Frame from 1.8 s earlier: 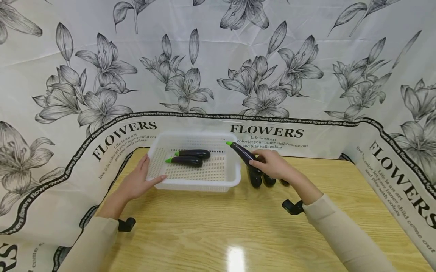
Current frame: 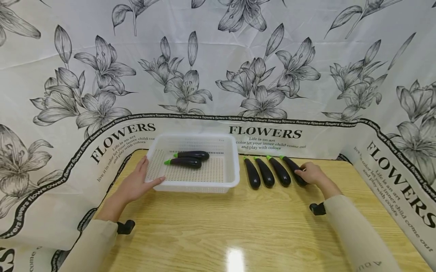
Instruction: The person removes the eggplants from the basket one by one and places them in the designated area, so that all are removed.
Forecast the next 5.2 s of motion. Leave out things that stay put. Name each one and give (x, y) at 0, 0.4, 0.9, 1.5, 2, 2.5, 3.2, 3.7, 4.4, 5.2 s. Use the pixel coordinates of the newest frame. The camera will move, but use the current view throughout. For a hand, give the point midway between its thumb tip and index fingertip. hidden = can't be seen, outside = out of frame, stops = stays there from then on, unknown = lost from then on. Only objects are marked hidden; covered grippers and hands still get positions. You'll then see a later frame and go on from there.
right hand: (304, 170) (304, 170) (306, 165) (302, 163) (293, 162) (284, 162) (269, 165) (250, 166) (227, 167) (204, 152)

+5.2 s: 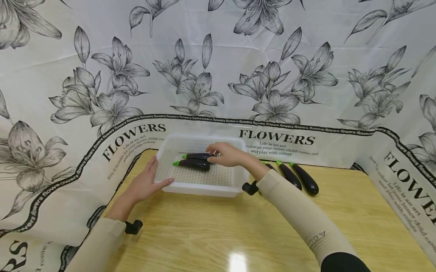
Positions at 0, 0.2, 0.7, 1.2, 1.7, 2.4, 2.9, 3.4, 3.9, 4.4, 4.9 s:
dark purple eggplant: (193, 164) (193, 164) (191, 164) (192, 167) (192, 165) (204, 161) (221, 165) (241, 170) (267, 176) (292, 174) (308, 173)
right hand: (214, 155) (209, 153) (203, 161) (202, 167) (203, 164) (217, 161) (234, 166) (252, 170) (277, 178) (300, 176) (317, 175)

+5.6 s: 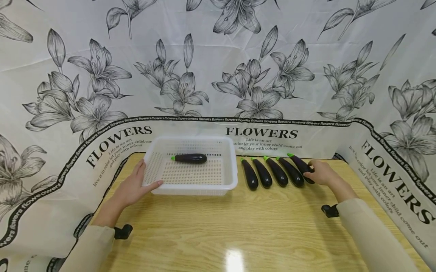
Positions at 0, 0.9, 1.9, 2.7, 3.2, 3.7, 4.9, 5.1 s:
right hand: (313, 169) (316, 172) (315, 168) (284, 160) (261, 158) (239, 156) (201, 149) (199, 151)

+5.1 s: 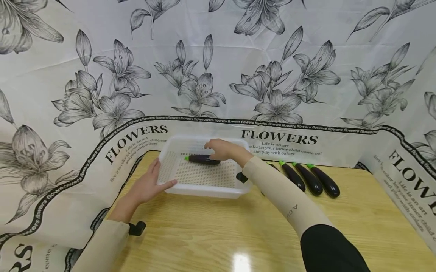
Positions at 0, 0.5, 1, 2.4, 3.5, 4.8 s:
dark purple eggplant: (203, 159) (203, 159) (208, 161) (230, 156) (268, 169) (338, 170)
right hand: (213, 153) (214, 161) (218, 160) (241, 159) (280, 173) (349, 175)

